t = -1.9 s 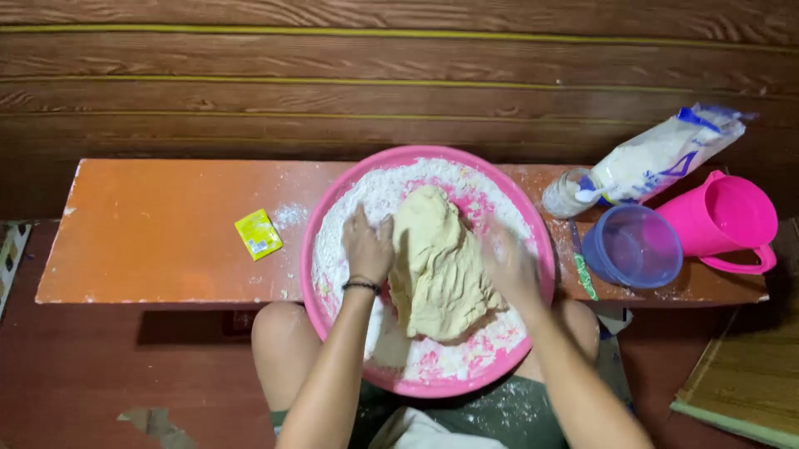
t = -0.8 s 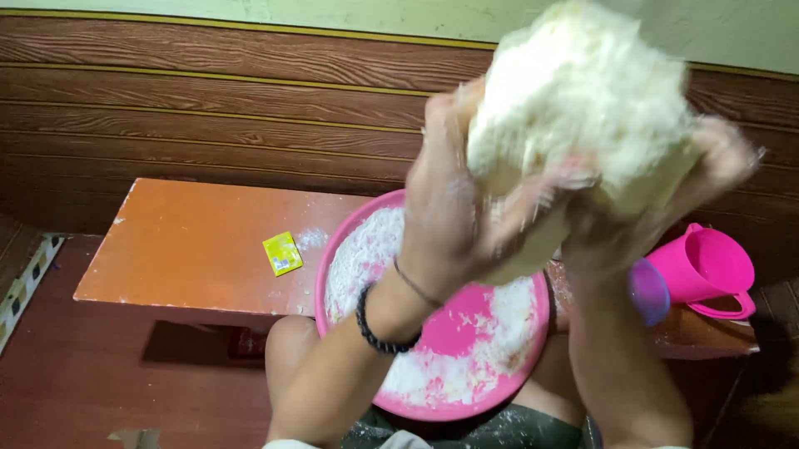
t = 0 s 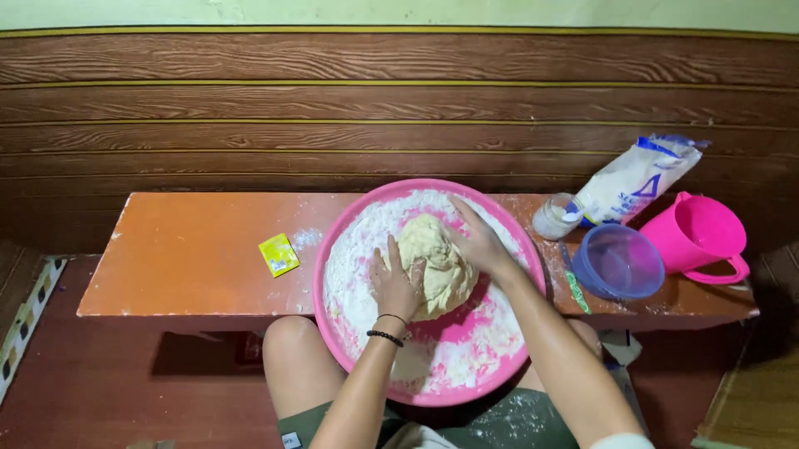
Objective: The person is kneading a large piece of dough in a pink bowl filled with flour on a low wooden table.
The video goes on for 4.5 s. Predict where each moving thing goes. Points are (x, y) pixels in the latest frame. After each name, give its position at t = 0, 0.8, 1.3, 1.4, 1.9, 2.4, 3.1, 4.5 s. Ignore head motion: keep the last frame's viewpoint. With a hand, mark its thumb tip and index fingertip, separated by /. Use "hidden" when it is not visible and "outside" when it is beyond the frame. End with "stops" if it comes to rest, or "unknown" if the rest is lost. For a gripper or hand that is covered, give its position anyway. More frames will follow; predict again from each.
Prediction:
large pale dough lump: (433, 266) (443, 289) (433, 277) (435, 283) (436, 290) (477, 181) (422, 266) (433, 274)
left hand: (420, 264)/(391, 238) (442, 245)/(399, 230) (416, 228)/(376, 217) (405, 252)/(375, 253) (428, 260)/(394, 257) (472, 233)/(408, 164) (419, 276)/(394, 256) (428, 237)/(405, 227)
right hand: (439, 231)/(447, 196) (447, 350)/(439, 313) (461, 280)/(456, 268) (460, 252)/(467, 229) (434, 255)/(450, 242) (542, 197)/(547, 175) (450, 262)/(446, 214) (402, 295)/(420, 258)

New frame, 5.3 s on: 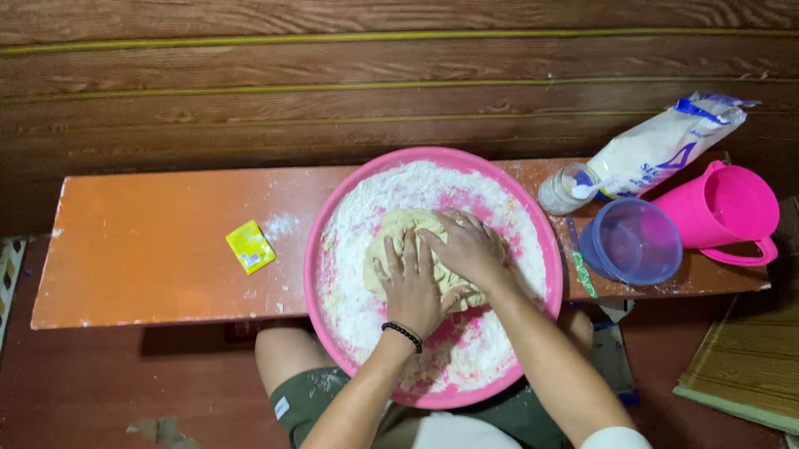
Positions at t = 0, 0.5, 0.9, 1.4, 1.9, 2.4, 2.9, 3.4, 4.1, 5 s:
left hand: (463, 287)/(425, 238) (438, 307)/(432, 282) (473, 289)/(466, 248) (452, 315)/(459, 283) (438, 283)/(436, 223) (464, 273)/(460, 263) (404, 255)/(408, 245) (461, 279)/(444, 234) (404, 284)/(393, 246) (447, 215)/(427, 179)
right hand: (424, 235)/(436, 218) (443, 187)/(456, 202) (469, 236)/(469, 203) (471, 211)/(470, 204) (491, 233)/(460, 210) (482, 242)/(447, 221) (488, 235)/(492, 226) (484, 242)/(494, 247) (426, 251)/(440, 215) (455, 244)/(468, 218)

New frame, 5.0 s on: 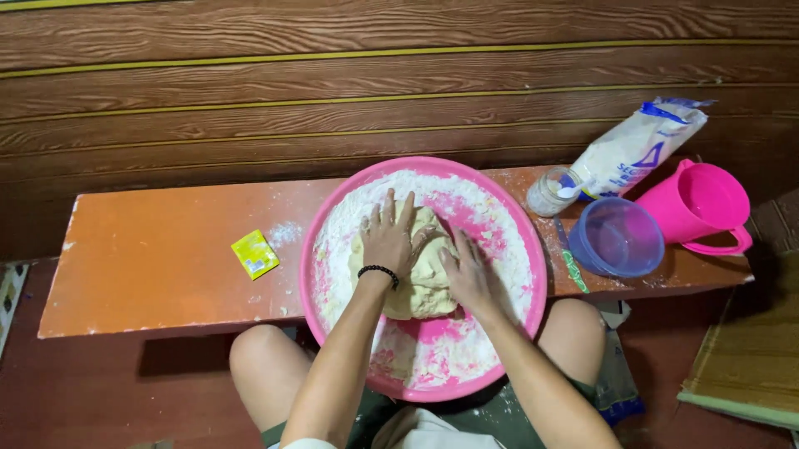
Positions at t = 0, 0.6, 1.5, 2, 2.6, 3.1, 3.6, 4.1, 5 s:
large pale dough lump: (413, 262) (402, 267) (397, 269) (411, 259) (454, 270) (449, 263) (448, 264) (448, 271) (457, 168)
left hand: (429, 223)/(410, 192) (421, 220)/(410, 193) (390, 242)/(334, 243) (427, 248)/(415, 234) (509, 367)/(504, 352) (489, 311)/(467, 272) (497, 335)/(499, 304) (399, 209)/(398, 230) (422, 148)/(404, 101)
right hand: (439, 252)/(450, 228) (433, 248)/(445, 230) (416, 253)/(427, 220) (460, 270)/(449, 239) (443, 237)/(450, 202) (444, 215)/(446, 196) (426, 191)/(435, 178) (453, 237)/(475, 230) (487, 194)/(539, 84)

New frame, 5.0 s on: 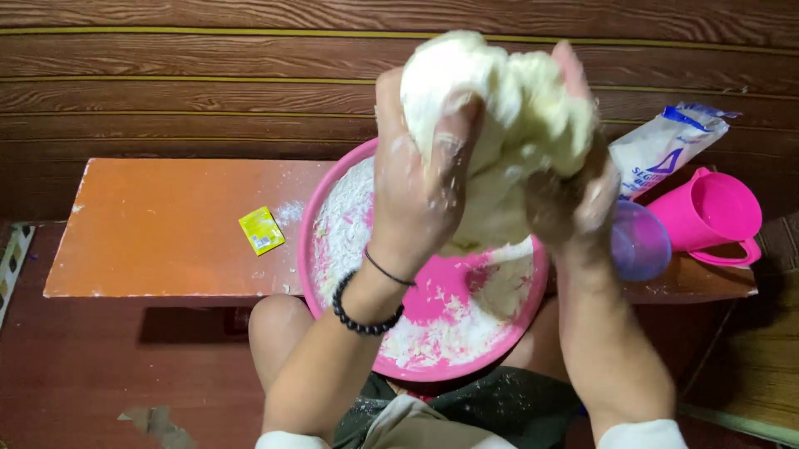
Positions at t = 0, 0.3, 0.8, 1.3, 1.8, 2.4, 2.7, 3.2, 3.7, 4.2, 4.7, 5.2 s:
large pale dough lump: (494, 131) (444, 191) (432, 241) (439, 248) (437, 248) (417, 265) (409, 269) (415, 258) (413, 250) (413, 255) (417, 256) (453, 266)
left hand: (463, 108)/(446, 67) (423, 164)/(384, 117) (479, 224)/(476, 216) (507, 272)/(507, 248) (409, 257)/(393, 232) (464, 232)/(442, 220) (429, 207)/(423, 190) (428, 275)/(419, 245) (436, 256)/(430, 226) (442, 212)/(442, 216) (376, 221)/(351, 222) (455, 268)/(455, 253)
right hand: (517, 164)/(575, 61) (451, 184)/(482, 141) (490, 284)/(485, 281) (513, 230)/(510, 202) (417, 226)/(421, 200) (397, 327)/(397, 315) (415, 265)/(434, 229) (418, 205)/(422, 208) (454, 214)/(452, 201) (431, 297)/(452, 263) (427, 218)/(443, 214) (475, 199)/(458, 213)

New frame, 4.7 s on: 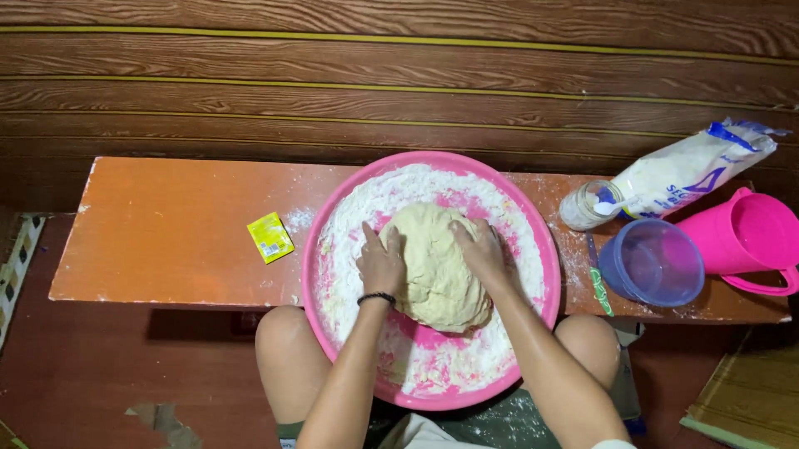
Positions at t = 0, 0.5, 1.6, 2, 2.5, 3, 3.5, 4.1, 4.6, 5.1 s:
large pale dough lump: (434, 267) (472, 286) (487, 187) (442, 267) (428, 276) (448, 283) (428, 277) (436, 277) (432, 285) (442, 319)
left hand: (393, 229)/(367, 226) (475, 293)/(476, 275) (488, 221)/(455, 154) (440, 277)/(419, 241) (425, 257)/(389, 250) (434, 222)/(407, 218) (441, 292)/(433, 256) (462, 338)/(444, 298) (368, 286)/(357, 269) (380, 258)/(405, 266)
right hand: (446, 228)/(464, 223) (501, 216)/(481, 225) (556, 139)/(539, 109) (477, 236)/(472, 215) (449, 238)/(444, 230) (431, 329)/(447, 296) (461, 279)/(459, 247) (399, 231)/(411, 207) (420, 223)/(430, 216) (451, 361)/(485, 284)

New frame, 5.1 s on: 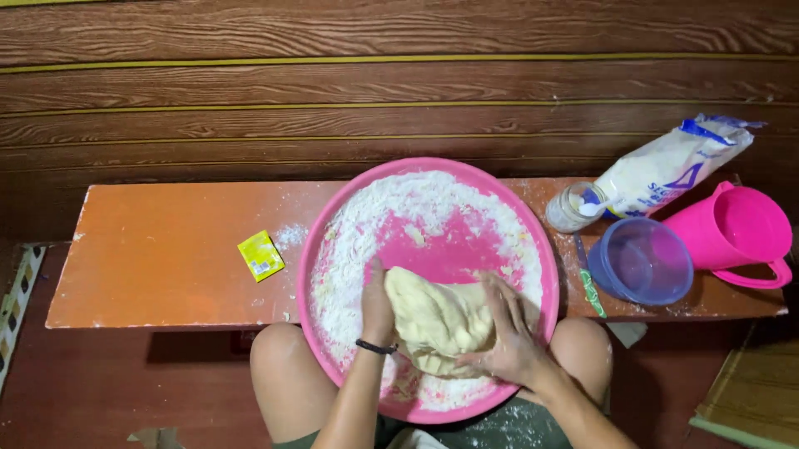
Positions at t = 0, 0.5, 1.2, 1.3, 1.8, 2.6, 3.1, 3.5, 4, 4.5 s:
large pale dough lump: (441, 319) (450, 286) (461, 214) (441, 250) (440, 269) (441, 267) (429, 273) (433, 266) (434, 266) (428, 258)
left hand: (376, 263)/(401, 269) (419, 250)/(397, 248) (461, 217)/(422, 182) (431, 234)/(406, 219) (419, 243)/(374, 208) (431, 193)/(405, 187) (448, 278)/(418, 245) (446, 254)/(425, 227) (427, 277)/(433, 250) (466, 247)/(476, 223)
right hand: (452, 360)/(480, 281) (461, 240)/(468, 238) (524, 209)/(514, 189) (464, 223)/(467, 214) (427, 242)/(432, 213) (422, 329)/(437, 289) (498, 243)/(488, 237) (484, 268)/(498, 249) (409, 252)/(426, 215) (442, 334)/(446, 328)

